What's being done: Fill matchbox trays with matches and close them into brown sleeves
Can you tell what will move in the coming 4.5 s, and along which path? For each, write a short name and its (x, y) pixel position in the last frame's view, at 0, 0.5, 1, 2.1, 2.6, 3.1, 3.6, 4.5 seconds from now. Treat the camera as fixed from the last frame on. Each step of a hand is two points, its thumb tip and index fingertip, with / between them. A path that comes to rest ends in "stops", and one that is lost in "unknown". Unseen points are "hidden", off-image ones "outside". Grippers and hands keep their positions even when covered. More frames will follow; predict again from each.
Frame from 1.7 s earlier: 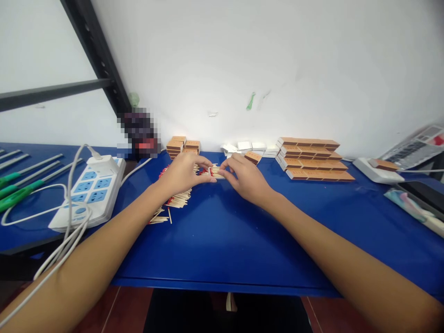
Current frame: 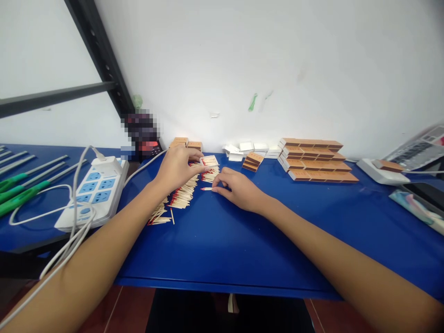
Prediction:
white matchbox tray: (210, 161) (209, 162) (216, 171) (212, 162) (211, 161) (210, 163) (217, 171) (209, 159)
left hand: (211, 169)/(206, 160) (210, 170)/(205, 161) (215, 180)/(212, 169) (210, 170)/(207, 163) (211, 169)/(206, 162) (211, 170)/(206, 163) (217, 182)/(214, 171) (210, 167)/(204, 160)
right hand: (215, 189)/(214, 190) (215, 189)/(215, 192) (229, 170)/(229, 171) (213, 189)/(213, 191) (213, 185)/(212, 186) (216, 182)/(216, 187) (225, 171)/(224, 173) (216, 183)/(214, 185)

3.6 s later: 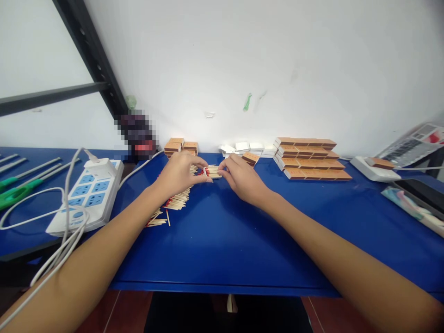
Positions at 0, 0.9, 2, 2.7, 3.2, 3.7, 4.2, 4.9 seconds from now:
white matchbox tray: (213, 171) (204, 160) (212, 172) (204, 160) (204, 162) (208, 170) (216, 175) (218, 177)
left hand: (213, 182)/(210, 172) (205, 168)/(199, 161) (214, 183)/(210, 172) (205, 169)/(200, 160) (206, 169)/(200, 161) (207, 178)/(204, 168) (215, 184)/(212, 173) (217, 186)/(213, 174)
right hand: (221, 171)/(220, 173) (212, 184)/(210, 185) (219, 175)/(219, 176) (212, 182)/(210, 182) (211, 184)/(211, 187) (221, 172)/(222, 175) stops

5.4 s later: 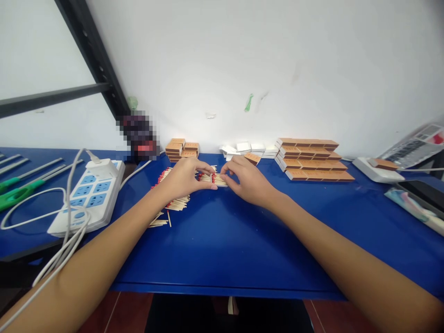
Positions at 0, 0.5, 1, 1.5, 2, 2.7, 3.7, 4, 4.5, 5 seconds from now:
white matchbox tray: (220, 179) (220, 180) (220, 180) (221, 181) (220, 178) (221, 177) (216, 167) (217, 167) (217, 176) hidden
brown matchbox sleeve: (253, 157) (253, 157) (253, 157) (253, 157) (253, 157) (251, 159) (234, 167) (234, 166) (229, 174) (223, 187)
left hand: (217, 188)/(215, 176) (219, 188)/(217, 177) (219, 188)/(217, 177) (220, 189)/(219, 174) (220, 184)/(217, 177) (219, 184)/(217, 171) (218, 174)/(211, 166) (216, 176)/(213, 167) (218, 184)/(217, 172) (223, 207)/(222, 180)
right hand: (224, 176)/(223, 177) (226, 176)/(224, 178) (223, 179)/(225, 181) (223, 177)/(223, 179) (226, 170)/(227, 174) (241, 158)/(244, 161) (232, 178)/(232, 168) (232, 175)/(230, 164) (227, 186)/(223, 173) (224, 202)/(213, 183)

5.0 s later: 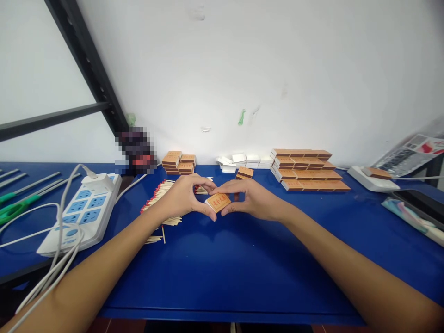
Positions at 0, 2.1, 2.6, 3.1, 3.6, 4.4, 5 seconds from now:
brown matchbox sleeve: (218, 202) (331, 163) (327, 162) (326, 161) (330, 162) stops
white matchbox tray: (253, 158) (253, 158) (253, 158) (253, 158) (253, 158) (250, 158) (197, 168)
left hand: (219, 221)/(219, 193) (209, 184)/(209, 183) (209, 184)/(209, 183) (209, 184)/(209, 183) (206, 182)/(207, 182) (206, 181)/(205, 171) (198, 175)/(195, 161)
right hand: (220, 216)/(209, 196) (326, 165)/(334, 159) (317, 165)/(331, 160) (315, 165)/(333, 157) (297, 156)/(285, 149) (239, 164)/(241, 166) (213, 189)/(219, 187)

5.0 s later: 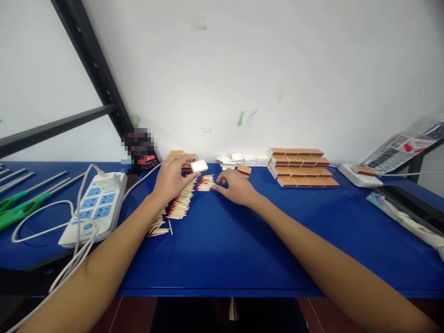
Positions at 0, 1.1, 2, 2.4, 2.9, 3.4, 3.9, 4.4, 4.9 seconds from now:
white matchbox tray: (199, 166) (219, 186) (205, 170) (206, 170) (205, 174) (213, 183) (204, 173) stops
left hand: (200, 173)/(197, 160) (215, 195)/(214, 181) (202, 176)/(198, 166) (202, 176)/(200, 167) (202, 180)/(200, 170) (212, 191)/(211, 178) (202, 179)/(199, 170) stops
right hand: (214, 186)/(219, 184) (227, 186)/(230, 187) (222, 191)/(224, 194) (211, 195)/(213, 197) (214, 193)/(216, 196) (219, 183)/(219, 186) (220, 188)/(221, 188) (215, 192)/(217, 195) (208, 193)/(207, 194)

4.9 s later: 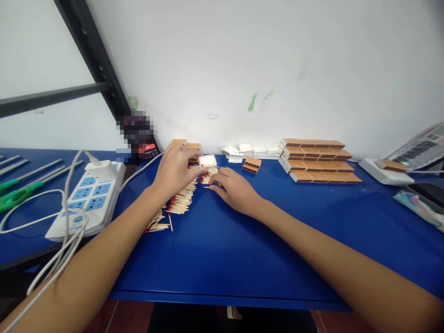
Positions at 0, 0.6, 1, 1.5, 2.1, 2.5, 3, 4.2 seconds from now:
white matchbox tray: (207, 161) (208, 161) (207, 162) (215, 174) (204, 161) (207, 162) (207, 162) (218, 177)
left hand: (204, 168)/(202, 158) (205, 169)/(203, 158) (204, 170)/(202, 160) (212, 184)/(213, 170) (203, 168)/(198, 157) (203, 170)/(202, 159) (204, 170)/(203, 160) (217, 184)/(216, 172)
right hand: (212, 186)/(211, 187) (212, 186)/(210, 187) (213, 187)/(216, 189) (220, 175)/(222, 176) (213, 185)/(211, 183) (212, 187)/(209, 185) (211, 187)/(209, 188) (223, 173)/(222, 176)

